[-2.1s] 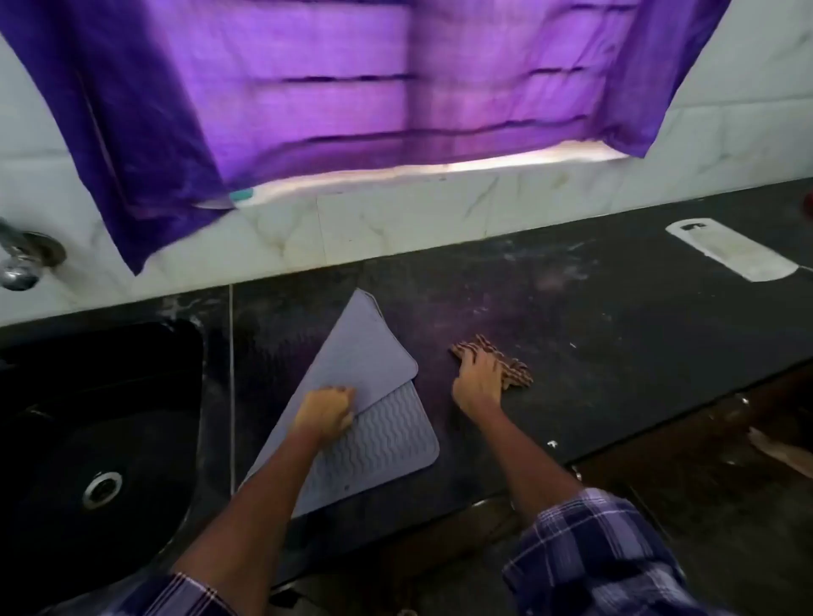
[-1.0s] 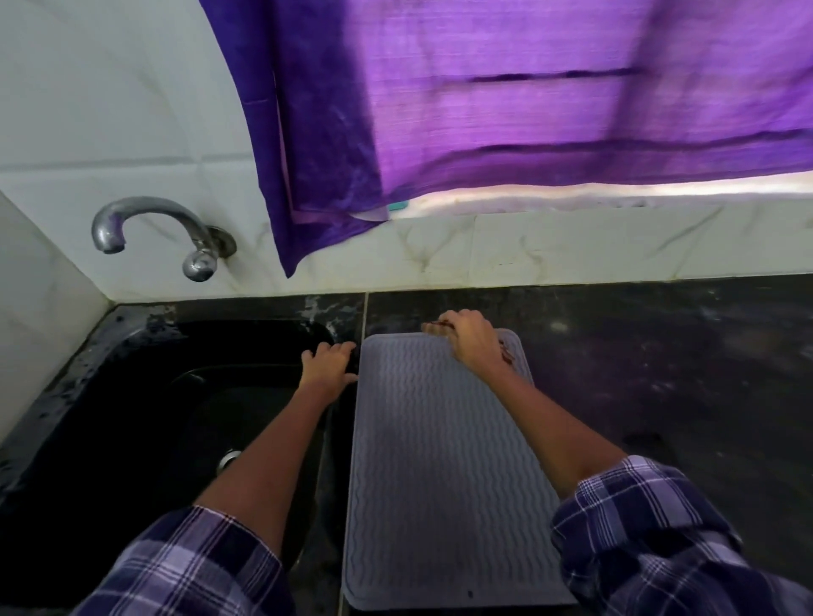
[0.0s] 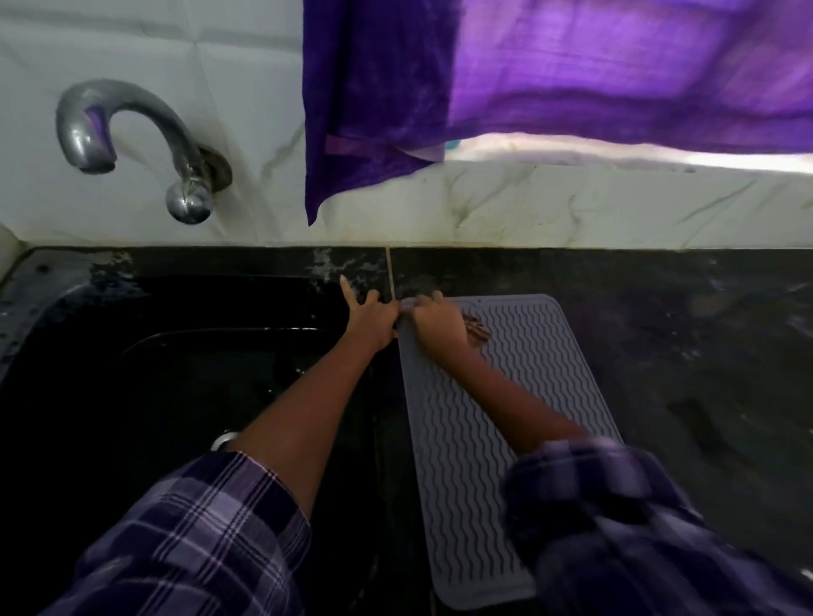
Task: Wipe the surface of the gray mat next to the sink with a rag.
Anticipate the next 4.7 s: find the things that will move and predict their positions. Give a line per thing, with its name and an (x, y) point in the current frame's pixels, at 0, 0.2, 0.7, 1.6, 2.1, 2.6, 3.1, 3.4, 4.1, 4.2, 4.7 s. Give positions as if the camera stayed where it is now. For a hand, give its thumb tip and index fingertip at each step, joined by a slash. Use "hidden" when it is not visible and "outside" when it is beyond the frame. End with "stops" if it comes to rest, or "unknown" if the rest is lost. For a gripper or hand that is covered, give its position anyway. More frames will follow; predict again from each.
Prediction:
brown patterned rag: (452, 325) (461, 361) (462, 392) (476, 417) (474, 425) (476, 447) (494, 529) (501, 473) (500, 411) (492, 354) (484, 359)
left hand: (398, 330)/(396, 308) (390, 323)/(399, 306) (386, 318)/(397, 307) (412, 348)/(397, 312) (411, 381)/(402, 364) (400, 392)/(402, 386) (424, 449)/(412, 420) (424, 450)/(410, 423) (420, 402)/(399, 367) (427, 388)/(408, 332) (421, 379)/(398, 336)
right hand: (418, 321)/(414, 311) (424, 365)/(426, 357) (427, 400)/(423, 392) (440, 413)/(426, 392) (437, 419)/(427, 401) (438, 447)/(430, 425) (461, 561)/(453, 532) (468, 481)/(446, 460) (465, 390)/(462, 393) (468, 346)/(466, 343) (448, 353)/(445, 346)

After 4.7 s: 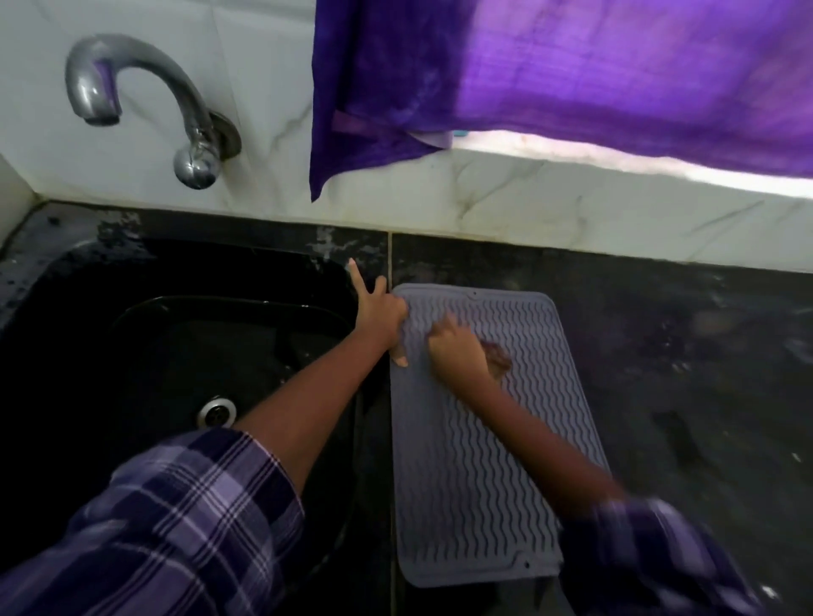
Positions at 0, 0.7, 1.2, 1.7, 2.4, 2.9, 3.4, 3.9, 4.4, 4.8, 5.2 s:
brown patterned rag: (470, 352) (460, 373) (480, 436) (494, 488) (481, 458) (475, 495) (473, 563) (542, 561) (554, 566) (549, 539) (488, 294)
left hand: (406, 365)/(389, 322) (409, 366)/(393, 316) (407, 372)/(394, 315) (404, 365)/(395, 322) (399, 425)/(384, 411) (404, 453)/(388, 429) (409, 469)/(389, 435) (408, 467)/(384, 431) (414, 423)/(394, 395) (409, 401)/(402, 353) (407, 363)/(395, 322)
right hand: (435, 342)/(434, 336) (438, 369)/(430, 363) (439, 446)/(430, 429) (454, 488)/(435, 466) (449, 454)/(432, 431) (455, 488)/(433, 477) (446, 578)/(415, 543) (496, 574)/(482, 551) (538, 575)/(508, 553) (516, 546)/(511, 531) (468, 284)/(457, 271)

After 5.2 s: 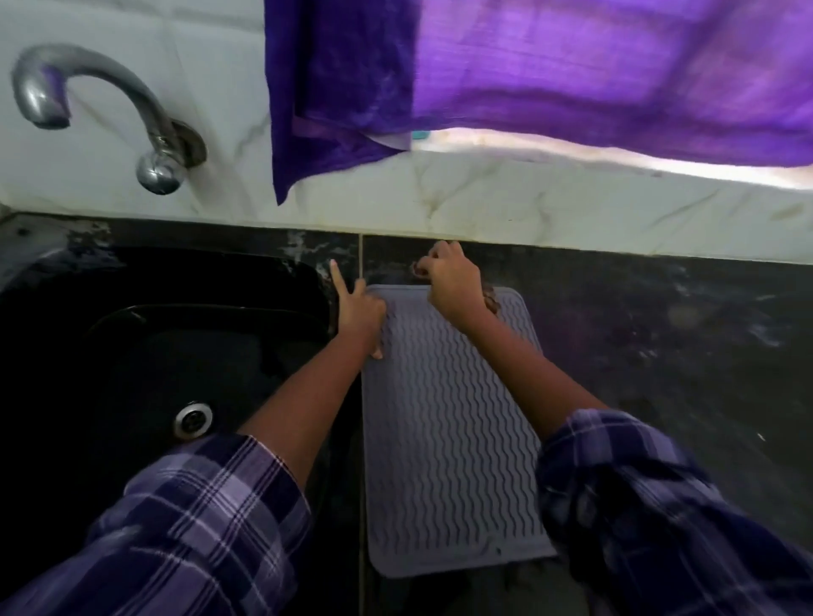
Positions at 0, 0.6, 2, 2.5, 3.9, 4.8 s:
brown patterned rag: (457, 286) (437, 288) (469, 383) (432, 380) (494, 574) (477, 313)
left hand: (381, 357)/(369, 317) (382, 356)/(370, 308) (385, 358)/(377, 317) (376, 383)/(370, 344) (397, 443)/(390, 366) (402, 360)/(390, 307)
right hand: (437, 277)/(427, 264) (409, 286)/(412, 281) (430, 372)/(426, 355) (407, 380)/(404, 360) (463, 564)/(446, 551) (464, 298)/(449, 293)

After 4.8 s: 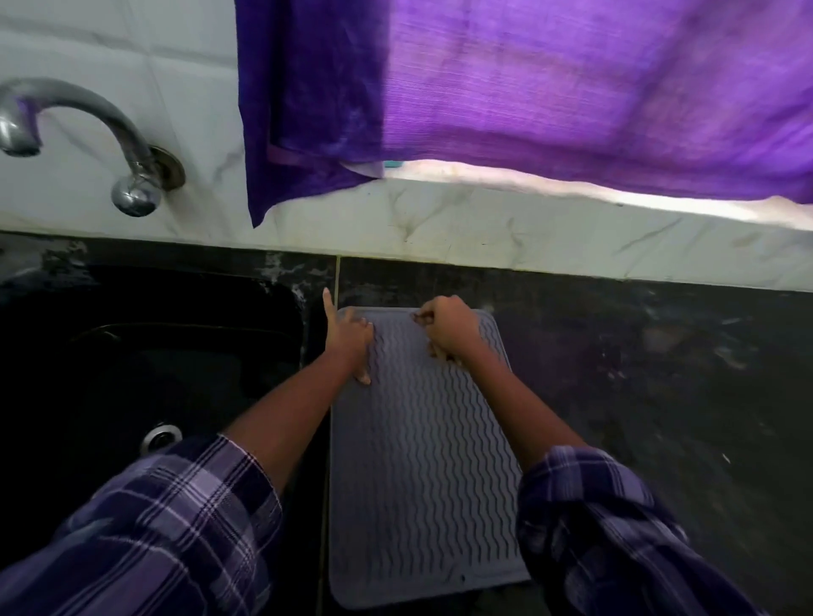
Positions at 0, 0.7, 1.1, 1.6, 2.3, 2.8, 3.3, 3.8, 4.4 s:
brown patterned rag: (445, 335) (424, 325) (424, 339) (433, 370) (425, 362) (427, 379) (460, 475) (437, 521) (493, 501)
left hand: (371, 382)/(361, 329) (367, 379)/(354, 349) (363, 367)/(353, 353) (369, 382)/(357, 337) (371, 386)/(360, 331) (374, 450)/(368, 371) (376, 455)/(363, 372) (376, 453)/(363, 371) (415, 440)/(396, 414)
right hand: (432, 321)/(418, 316) (400, 308)/(399, 305) (401, 328)/(397, 330) (401, 364)/(410, 370) (410, 345)/(407, 342) (411, 372)/(412, 371) (428, 465)/(426, 463) (406, 503)/(402, 503) (476, 470)/(462, 445)

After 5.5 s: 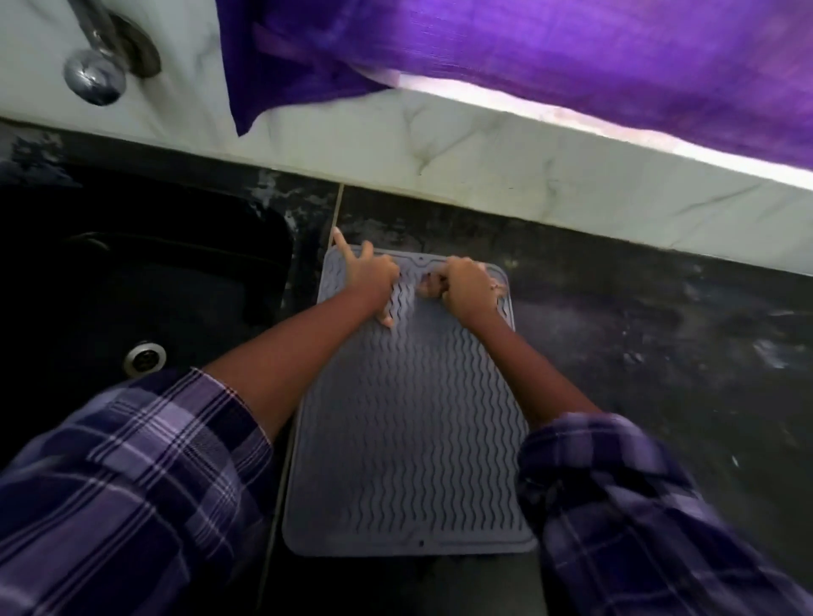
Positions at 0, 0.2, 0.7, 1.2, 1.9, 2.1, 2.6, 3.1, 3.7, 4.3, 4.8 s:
brown patterned rag: (457, 287) (463, 380) (442, 370) (459, 386) (445, 358) (447, 324) (448, 400) (438, 536) (486, 531) (471, 287) (475, 299)
left hand: (396, 330)/(389, 274) (394, 330)/(389, 271) (395, 326)/(394, 265) (396, 326)/(392, 265) (394, 326)/(376, 289) (394, 356)/(393, 306) (381, 406)/(380, 337) (369, 406)/(364, 322) (383, 401)/(378, 324) (424, 326)/(402, 285) (413, 332)/(409, 279)
right hand: (451, 283)/(443, 274) (460, 380)/(444, 379) (429, 368)/(415, 363) (451, 386)/(436, 379) (434, 354)/(415, 354) (443, 332)/(428, 323) (436, 398)/(420, 391) (441, 532)/(414, 509) (491, 529)/(459, 505) (458, 287)/(456, 275) (464, 300)/(452, 294)

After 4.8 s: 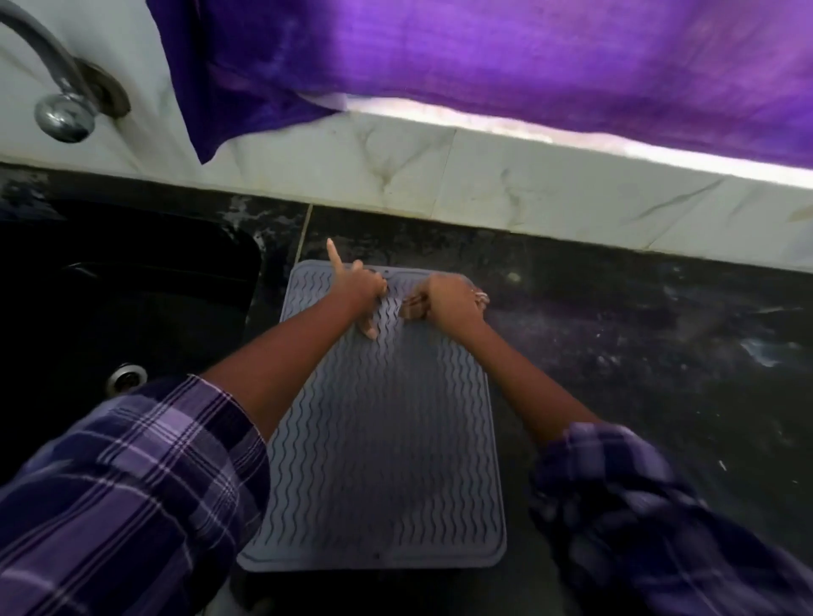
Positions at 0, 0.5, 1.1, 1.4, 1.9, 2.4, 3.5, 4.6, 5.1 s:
brown patterned rag: (441, 304) (435, 324) (430, 266) (428, 374) (415, 357) (444, 399) (411, 506) (466, 380) (447, 466)
left hand: (379, 338)/(377, 287) (378, 339)/(375, 286) (377, 340)/(376, 288) (381, 334)/(380, 280) (380, 331)/(378, 286) (363, 409)/(370, 310) (350, 404)/(353, 362) (396, 323)/(387, 281) (396, 325)/(382, 285)
right hand: (429, 305)/(419, 299) (419, 330)/(417, 326) (423, 270)/(412, 264) (421, 374)/(408, 370) (400, 362)/(389, 349) (421, 394)/(417, 381) (382, 502)/(385, 481) (440, 381)/(441, 378) (426, 462)/(415, 450)

